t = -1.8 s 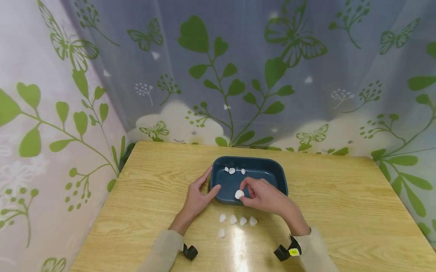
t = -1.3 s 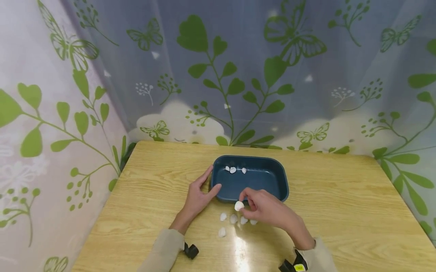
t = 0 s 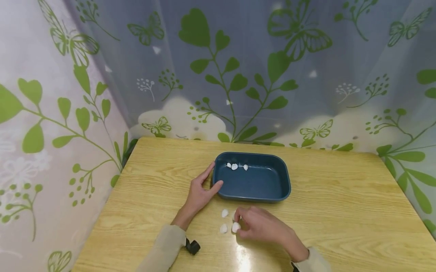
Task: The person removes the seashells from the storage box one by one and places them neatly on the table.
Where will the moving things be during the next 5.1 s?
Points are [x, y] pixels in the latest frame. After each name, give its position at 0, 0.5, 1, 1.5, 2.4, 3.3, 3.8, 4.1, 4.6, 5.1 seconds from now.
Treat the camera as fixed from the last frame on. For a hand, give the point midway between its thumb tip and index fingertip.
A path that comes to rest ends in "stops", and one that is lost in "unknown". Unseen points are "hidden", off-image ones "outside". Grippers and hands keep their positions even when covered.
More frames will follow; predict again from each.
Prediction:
medium white seashell: [234, 166] [234, 166] [234, 166] [234, 166] [234, 166] [234, 166] [234, 166] [234, 168] [235, 169] [236, 175]
right hand: [236, 222] [236, 224] [235, 222] [237, 206] [240, 177] [234, 166] [235, 167] [234, 169] [235, 169] [235, 175]

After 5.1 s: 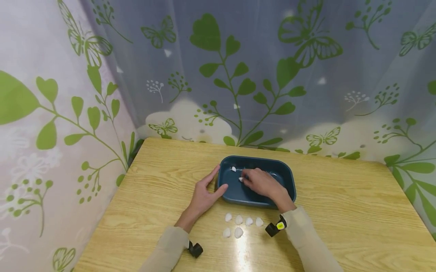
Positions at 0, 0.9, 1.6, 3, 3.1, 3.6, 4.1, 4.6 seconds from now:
medium white seashell: [241, 179] [244, 186] [247, 188] [247, 188] [247, 188] [247, 187] [248, 186] [250, 186]
right hand: [240, 178] [244, 185] [245, 185] [247, 185] stops

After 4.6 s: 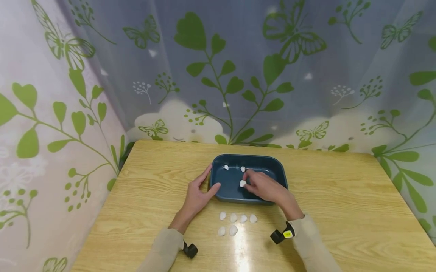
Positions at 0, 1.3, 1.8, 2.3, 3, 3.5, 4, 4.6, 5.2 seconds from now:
medium white seashell: [243, 184] [246, 205] [245, 223] [244, 231] stops
right hand: [242, 182] [246, 202] [246, 219] [245, 225] [242, 217] [241, 192] [243, 173] stops

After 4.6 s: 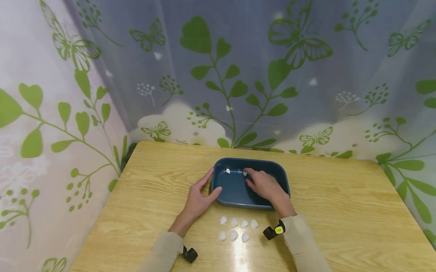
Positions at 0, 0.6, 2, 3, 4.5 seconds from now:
small seashell with dark inside: [245, 174] hidden [246, 184] stops
right hand: [243, 174] [244, 175] [244, 180] stops

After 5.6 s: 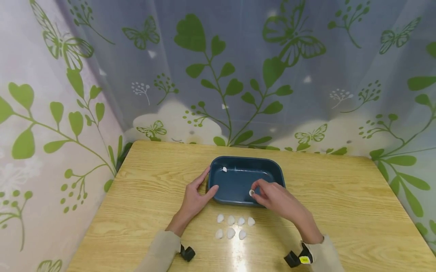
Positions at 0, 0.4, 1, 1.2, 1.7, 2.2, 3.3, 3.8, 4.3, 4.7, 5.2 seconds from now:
small seashell with dark inside: [251, 193] [262, 203] [261, 221] stops
small white seashell: [224, 169] [224, 169] [224, 169] [224, 169] [224, 169] [224, 169] [224, 169] [224, 169] [224, 169] [230, 180] [240, 188]
right hand: [250, 191] [260, 202] [259, 217] [259, 217] [258, 217] [253, 207] [234, 178] [227, 172] [227, 173] [231, 179] [240, 186]

